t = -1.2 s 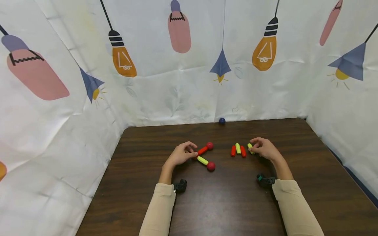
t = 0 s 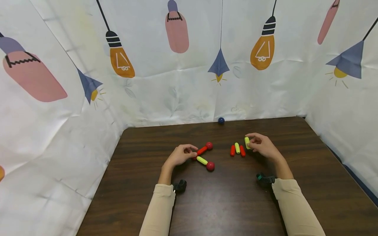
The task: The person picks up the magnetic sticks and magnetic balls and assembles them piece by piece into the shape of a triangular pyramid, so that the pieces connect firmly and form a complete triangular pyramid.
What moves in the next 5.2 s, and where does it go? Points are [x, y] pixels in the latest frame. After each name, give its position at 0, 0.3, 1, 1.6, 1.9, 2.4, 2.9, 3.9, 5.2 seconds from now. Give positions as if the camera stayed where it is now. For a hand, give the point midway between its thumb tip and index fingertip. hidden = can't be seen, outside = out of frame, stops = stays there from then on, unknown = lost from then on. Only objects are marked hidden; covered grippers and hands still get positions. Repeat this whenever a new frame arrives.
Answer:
red magnetic ball: [194, 157] [194, 157] [194, 159] [195, 160] [196, 160] [195, 160] [196, 165] stops
yellow magnetic stick: [247, 143] [238, 142] [218, 154] [214, 157] [215, 158] [214, 158] stops
left hand: [192, 153] [191, 154] [192, 155] [193, 156] [193, 156] [193, 157] [195, 153] [201, 155] [200, 153]
right hand: [242, 141] [232, 142] [213, 153] [209, 157] stops

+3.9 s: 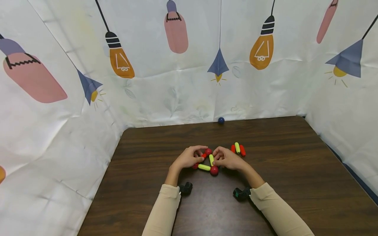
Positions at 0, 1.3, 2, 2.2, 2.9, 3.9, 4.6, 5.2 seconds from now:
red magnetic ball: [214, 170] [215, 168] [216, 164] stops
yellow magnetic stick: [211, 160] [211, 158] [210, 155] stops
red magnetic stick: [243, 150] [243, 150] [243, 150] [243, 150] [243, 151] [246, 152] [236, 142] [220, 148]
left hand: [201, 155] [200, 153] [196, 157] [195, 159] stops
right hand: [208, 161] [209, 160] [231, 142] [237, 141] [237, 149] [240, 151] [231, 143] [214, 149]

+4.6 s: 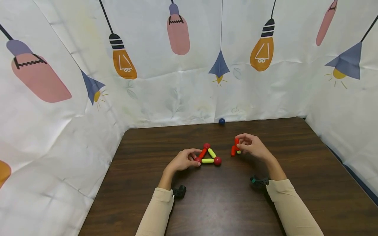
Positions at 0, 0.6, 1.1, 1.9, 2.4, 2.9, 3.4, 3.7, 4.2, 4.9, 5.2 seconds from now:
red magnetic stick: [237, 142] [221, 148] [211, 144] [208, 143] stops
yellow magnetic stick: [239, 151] [239, 151] [239, 151] [239, 151] [239, 151] [239, 151] [239, 151] [237, 149] [241, 149] [241, 146] [240, 143]
right hand: [232, 143] [215, 149] [206, 146] [202, 144] [203, 144] [217, 141] [233, 139] [232, 143] [236, 145] stops

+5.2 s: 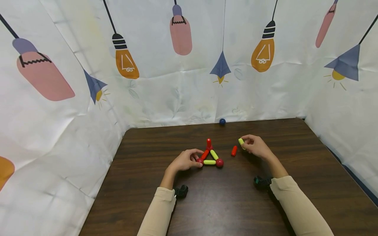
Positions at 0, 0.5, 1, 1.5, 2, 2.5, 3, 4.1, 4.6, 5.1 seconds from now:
red magnetic ball: [200, 161] [200, 161] [200, 161] [200, 161] [200, 161] [200, 161] [200, 160] [200, 153] [202, 151] [201, 150]
red magnetic ball: [209, 147] [209, 147] [209, 147] [209, 147] [209, 147] [209, 147] [211, 148] [220, 151] stops
red magnetic ball: [219, 163] [219, 163] [219, 163] [219, 163] [219, 163] [219, 163] [219, 164] [213, 167] stops
red magnetic stick: [205, 155] [205, 155] [205, 155] [205, 155] [205, 155] [205, 155] [206, 154] [210, 151] stops
red magnetic stick: [209, 143] [209, 143] [209, 143] [209, 143] [209, 143] [209, 143] [211, 143] [219, 145] stops
yellow magnetic stick: [242, 143] [236, 143] [225, 148] [219, 153] [218, 155] [219, 155] [219, 156] [213, 159] stops
right hand: [237, 143] [231, 144] [219, 151] [213, 155] [212, 157] [213, 157] [212, 159] [229, 151] stops

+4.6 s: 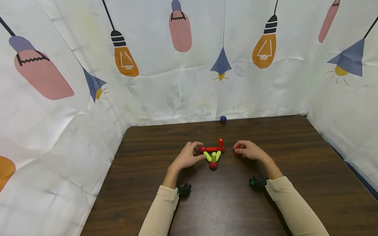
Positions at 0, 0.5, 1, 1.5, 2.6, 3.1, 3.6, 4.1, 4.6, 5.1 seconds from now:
red magnetic ball: [203, 149] [202, 148] [202, 144] [203, 143] [207, 141] [211, 142] [218, 149] stops
red magnetic ball: [221, 149] [222, 150] [219, 153] [219, 154] [222, 153] [218, 158] [216, 167] stops
red magnetic ball: [213, 165] [213, 165] [204, 162] [202, 160] [204, 159] [199, 153] [201, 155] [202, 155] hidden hidden
red magnetic stick: [211, 149] [213, 149] [211, 148] [210, 147] [215, 147] [214, 149] [217, 156] stops
yellow magnetic stick: [207, 156] [209, 158] [206, 153] [203, 148] [206, 147] [206, 147] [209, 152] stops
yellow magnetic stick: [218, 156] [218, 156] [212, 156] [210, 156] [213, 155] [208, 155] [208, 160] stops
red magnetic stick: [220, 143] [220, 143] [219, 146] [219, 147] [222, 146] [219, 152] [216, 161] stops
yellow magnetic stick: [214, 157] [214, 156] [205, 154] [202, 152] [203, 151] [200, 147] [201, 149] stops
red magnetic stick: [236, 151] [238, 150] [240, 147] [236, 144] [229, 141] [224, 146] [223, 143] [222, 142] [219, 143] [219, 143]
left hand: [199, 151] [211, 160] [202, 159] [199, 158] [200, 156] [198, 150] [199, 153] stops
right hand: [230, 151] [230, 151] [233, 150] [231, 146] [224, 144] [219, 148] [218, 146] [217, 144] [214, 145] [214, 146]

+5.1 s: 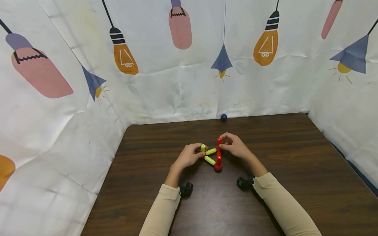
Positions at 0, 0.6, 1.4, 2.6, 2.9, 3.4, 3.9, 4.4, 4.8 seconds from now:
red magnetic ball: [218, 168] [218, 168] [218, 168] [222, 157] stops
red magnetic stick: [219, 161] [219, 161] [219, 161] [217, 149] stops
red magnetic stick: [219, 142] [217, 146] [217, 147] [210, 142] stops
left hand: [201, 153] [204, 153] [203, 153] [203, 156] [203, 156] [202, 154] [205, 145] [205, 147] [204, 151]
right hand: [214, 144] [212, 147] [216, 152] [213, 151] stops

